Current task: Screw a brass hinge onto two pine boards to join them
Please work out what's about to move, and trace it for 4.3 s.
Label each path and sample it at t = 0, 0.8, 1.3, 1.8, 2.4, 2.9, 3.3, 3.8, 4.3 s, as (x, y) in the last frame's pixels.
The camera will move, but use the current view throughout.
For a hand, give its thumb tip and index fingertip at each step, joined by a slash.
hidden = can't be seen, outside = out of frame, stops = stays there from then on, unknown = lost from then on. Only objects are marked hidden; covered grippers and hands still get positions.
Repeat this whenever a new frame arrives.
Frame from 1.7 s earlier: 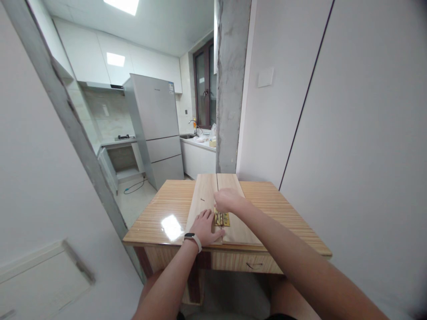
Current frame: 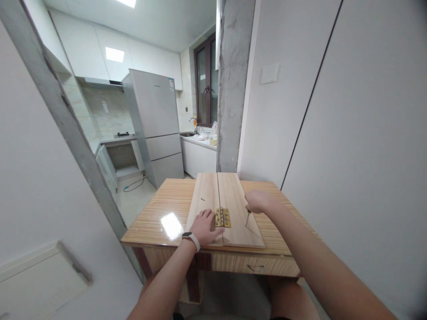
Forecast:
yellow and black screwdriver: (248, 213) (249, 214) (249, 216) (249, 216) (249, 217) (237, 209) (235, 208) (233, 208) (232, 204)
left hand: (222, 227)/(217, 214) (202, 204)/(205, 206) (219, 212)/(220, 212) (226, 220)/(230, 220) (227, 222)/(233, 222) (227, 223)/(233, 216) (228, 223)/(233, 213) (228, 223)/(233, 216) (229, 224)/(231, 221)
right hand: (249, 209)/(249, 203) (249, 210)/(250, 210) (250, 212)/(250, 210) (250, 212)/(251, 211) (249, 213)/(250, 211) (240, 211)/(238, 209) (238, 211)/(236, 210) (239, 209)/(232, 211) (231, 206)/(232, 204)

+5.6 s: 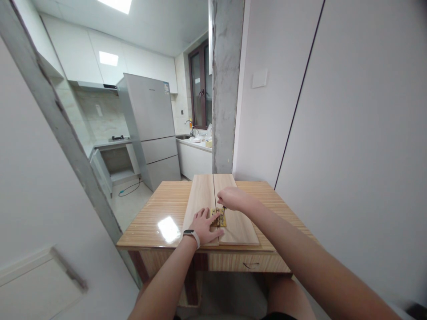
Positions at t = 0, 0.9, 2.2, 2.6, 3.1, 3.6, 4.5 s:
right hand: (219, 203)/(223, 203) (221, 206)/(222, 204) (221, 211)/(218, 201) (225, 207)/(222, 203) (221, 205)/(223, 202) (225, 209)/(221, 204) (225, 212)/(220, 203)

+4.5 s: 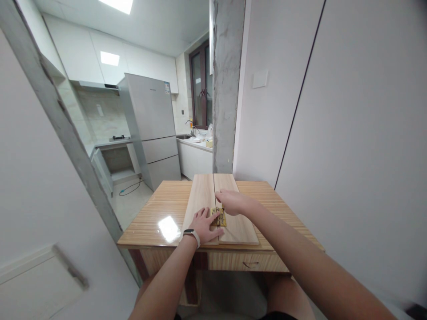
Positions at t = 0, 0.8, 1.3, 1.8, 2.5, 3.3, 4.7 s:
right hand: (225, 211)/(220, 202) (218, 204)/(221, 200) (227, 208)/(223, 203) (221, 204)/(223, 203) (224, 207)/(221, 204) stops

